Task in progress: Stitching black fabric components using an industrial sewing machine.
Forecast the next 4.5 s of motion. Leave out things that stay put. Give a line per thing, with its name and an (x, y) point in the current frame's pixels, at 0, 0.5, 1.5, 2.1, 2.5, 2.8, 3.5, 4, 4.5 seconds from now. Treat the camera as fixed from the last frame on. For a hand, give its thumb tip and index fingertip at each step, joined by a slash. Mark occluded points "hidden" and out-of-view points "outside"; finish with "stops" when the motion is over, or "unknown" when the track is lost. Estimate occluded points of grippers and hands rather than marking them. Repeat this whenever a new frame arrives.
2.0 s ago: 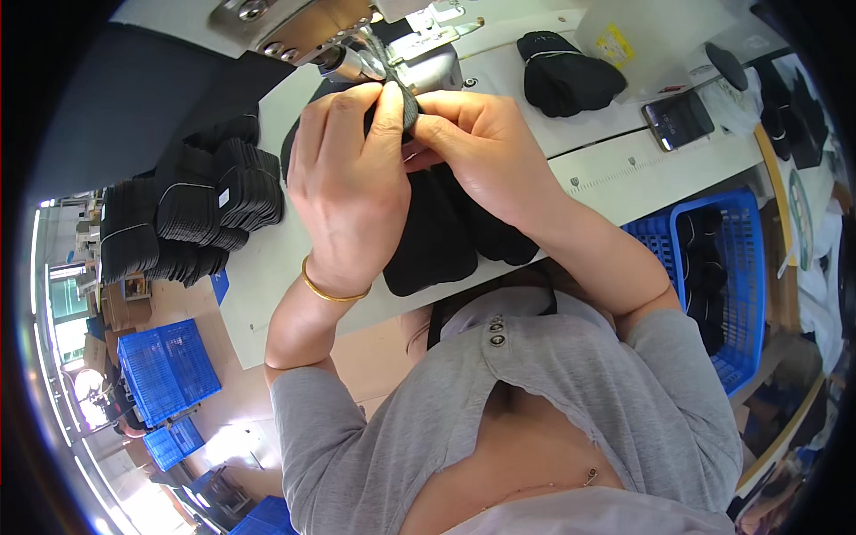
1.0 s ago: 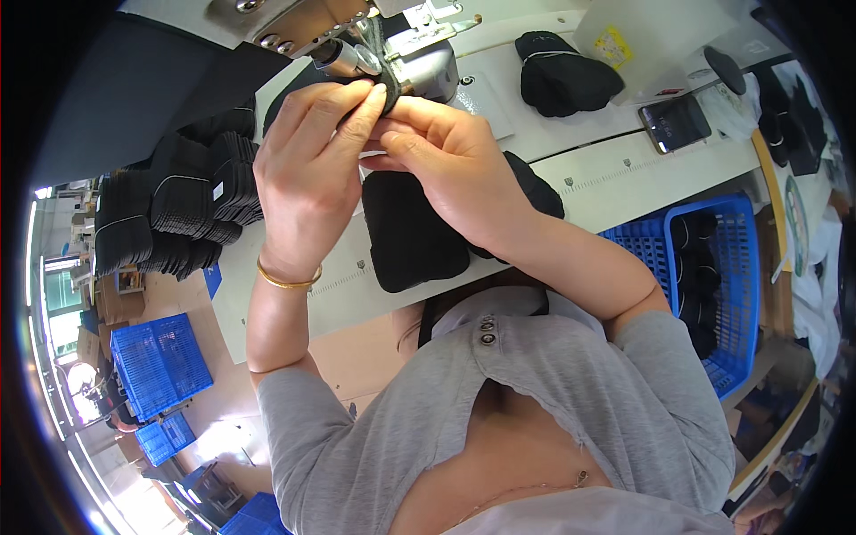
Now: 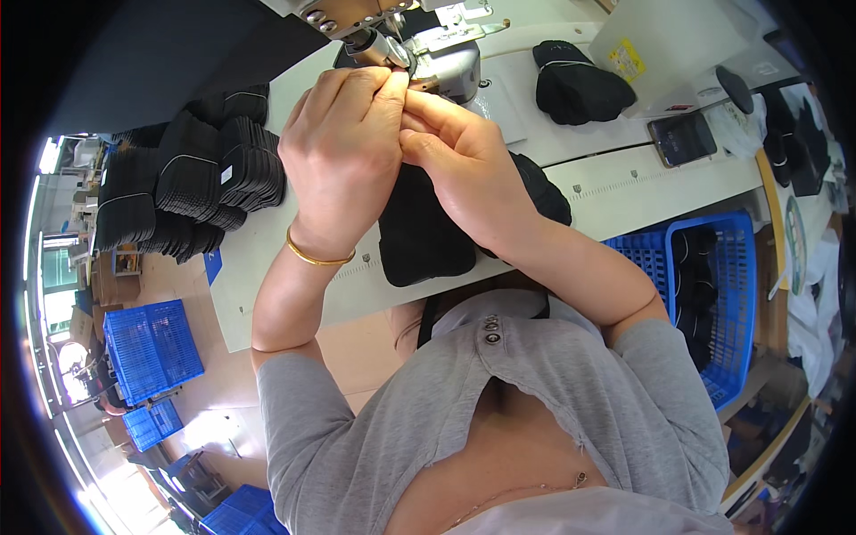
black padded fabric panel: (361, 64) (376, 79) (362, 102) (353, 78) (353, 70) (346, 70) (381, 107) (356, 79) (356, 79)
black padded fabric panel: (423, 230) (423, 230) (423, 230) (423, 230) (423, 230) (423, 230) (423, 230) (423, 230) (377, 189)
thin black fabric piece: hidden hidden hidden hidden hidden hidden (485, 193) (490, 189) (503, 136)
left hand: (391, 108)/(398, 73) (343, 110)/(362, 70) (391, 178)/(398, 135) (401, 122)/(421, 95) (388, 114)/(413, 86) (389, 115)/(413, 88) (355, 84)/(361, 74) (417, 198)/(373, 160) (378, 183)/(375, 147)
right hand: (401, 130)/(375, 121) (407, 134)/(387, 101) (401, 159)/(387, 169) (423, 129)/(411, 144) (418, 124)/(406, 140) (417, 126)/(407, 144) (485, 182)/(517, 135) (498, 175)/(511, 148) (530, 144)/(544, 114)

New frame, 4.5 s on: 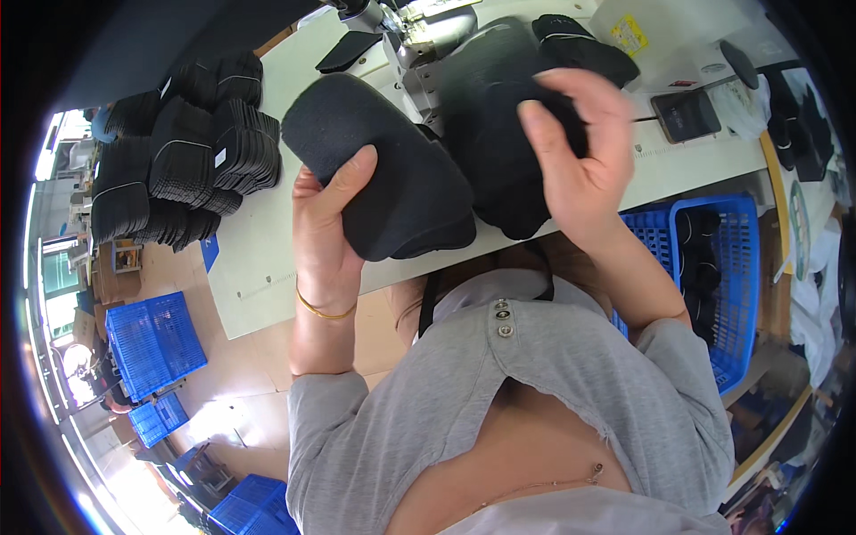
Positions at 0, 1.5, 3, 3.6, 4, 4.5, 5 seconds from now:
black padded fabric panel: (368, 158) (361, 73) (381, 46) (360, 40) (345, 35) (333, 31) (393, 55)
left hand: (371, 155)/(367, 119) (339, 39)/(344, 35) (374, 88)/(394, 61) (362, 96)/(385, 59) (362, 90)/(382, 48) (375, 83)/(389, 41) (371, 58)/(385, 41)
right hand: (531, 110)/(544, 78) (424, 66)/(410, 79) (404, 94)/(382, 113) (381, 105)/(351, 94) (373, 98)/(345, 83) (380, 93)/(351, 85) (369, 102)/(367, 118)

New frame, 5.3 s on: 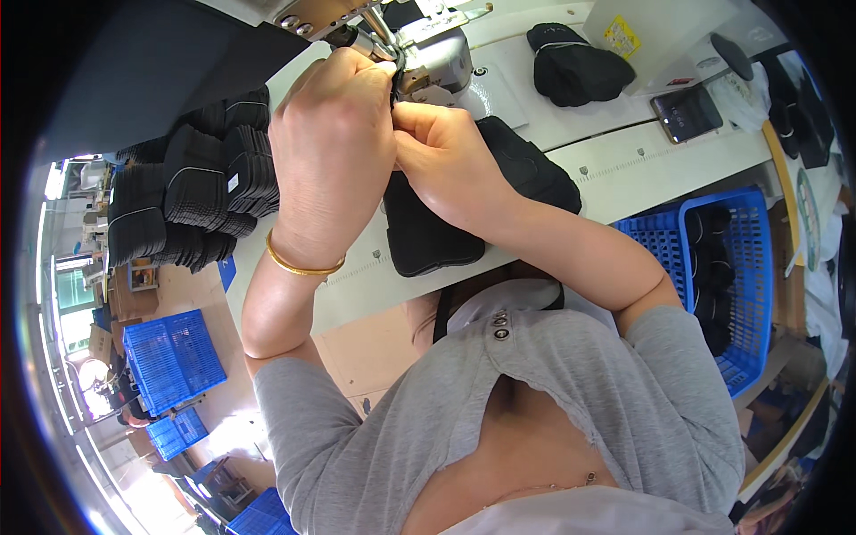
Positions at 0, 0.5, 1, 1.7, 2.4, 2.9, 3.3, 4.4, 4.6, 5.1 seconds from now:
black padded fabric panel: (395, 83) (405, 107) (386, 91) (364, 74) (362, 82) (341, 70) (355, 67) (362, 79) stops
left hand: (377, 81)/(381, 70) (388, 96)/(386, 85) (403, 140)/(414, 103) (391, 107)/(408, 77) (394, 120)/(410, 90) (373, 113)/(390, 75) (364, 107)/(382, 70) (353, 120)/(380, 73) (356, 119)/(384, 71) (361, 127)/(384, 75)
right hand: (377, 138)/(379, 156) (410, 127)/(420, 151) (437, 132)/(423, 148) (429, 100)/(402, 102) (424, 122)/(398, 126) (408, 124)/(374, 101) (388, 133)/(365, 93) (372, 145)/(391, 156) (369, 140)/(388, 158) (375, 131)/(384, 153)

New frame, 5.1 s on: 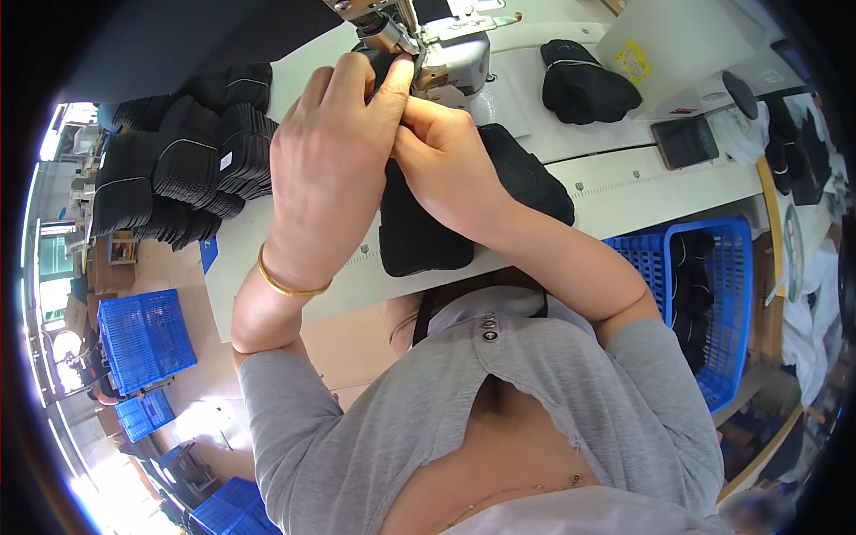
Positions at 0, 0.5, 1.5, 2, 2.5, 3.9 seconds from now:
black padded fabric panel: (380, 70) (381, 86) (350, 61) (393, 85) hidden (308, 55)
black padded fabric panel: (423, 230) (423, 230) (423, 230) (423, 230) (367, 183) (412, 221)
left hand: (369, 117)/(401, 68) (416, 164)/(431, 111) (411, 116)/(419, 92) (391, 107)/(390, 72) (333, 216)/(309, 181) (344, 49)/(344, 40)
right hand: (382, 123)/(388, 146) (427, 126)/(428, 145) (424, 103)/(413, 124) (430, 103)/(401, 114) (455, 154)/(449, 130) (527, 160)/(513, 141)

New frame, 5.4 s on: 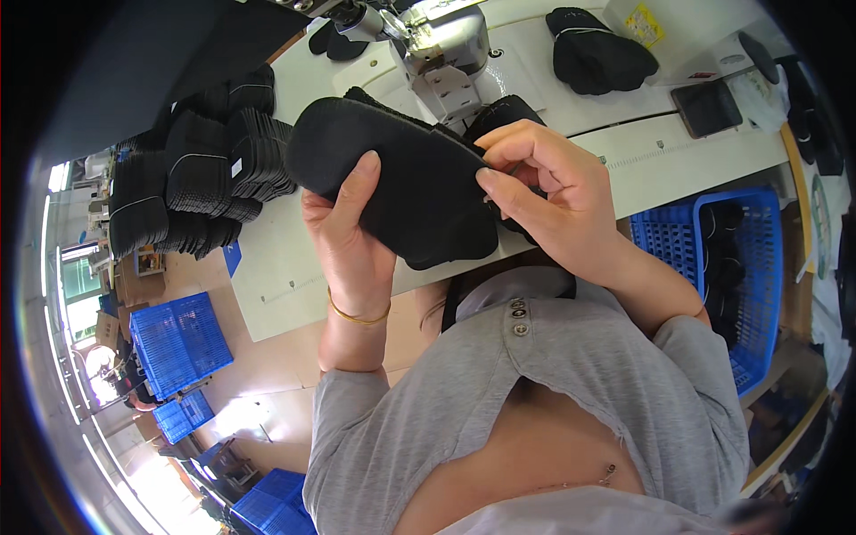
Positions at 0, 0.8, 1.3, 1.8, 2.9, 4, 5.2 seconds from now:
black padded fabric panel: (388, 167) (375, 94) (372, 80) (384, 79) (367, 54) (362, 37) (413, 76)
left hand: (364, 162)/(339, 131) (346, 47)/(343, 43) (351, 34)/(352, 27) (316, 47)/(283, 33) (376, 104)/(397, 71) (392, 78)/(392, 61) (396, 64)/(385, 71)
right hand: (481, 183)/(485, 170) (449, 90)/(431, 103) (440, 63)/(422, 84) (428, 80)/(415, 91) (399, 132)/(369, 100) (405, 102)/(369, 83) (417, 117)/(410, 146)

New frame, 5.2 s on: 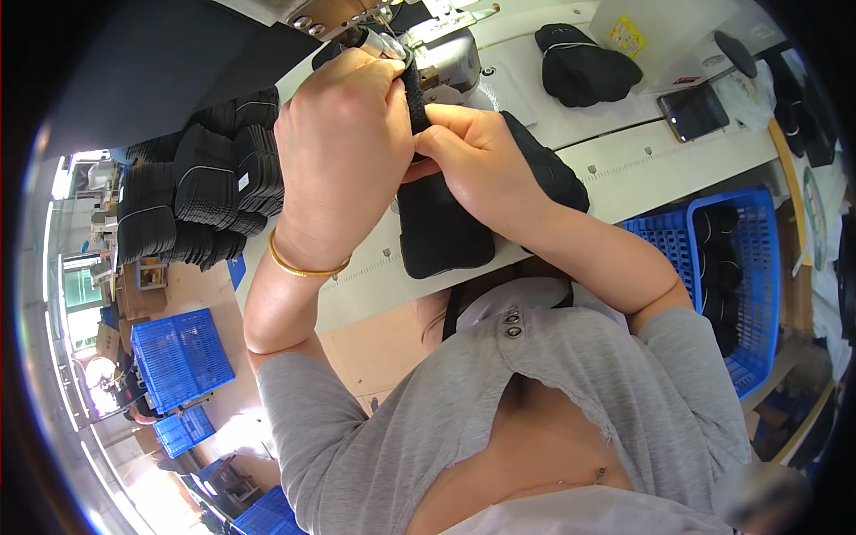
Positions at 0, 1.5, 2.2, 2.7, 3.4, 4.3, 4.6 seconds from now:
black padded fabric panel: (409, 94) (388, 83) (373, 81) (355, 78) (364, 66) (369, 69) (375, 73)
left hand: (394, 83)/(384, 90) (418, 128)/(423, 87) (407, 114)/(420, 83) (398, 116)/(409, 86) (372, 103)/(389, 68) (371, 93)/(387, 66) (377, 118)/(391, 67)
right hand: (414, 132)/(408, 159) (444, 119)/(428, 139) (435, 97)/(405, 114) (425, 111)/(392, 113) (386, 132)/(368, 88) (414, 130)/(393, 97) (394, 124)/(376, 119)

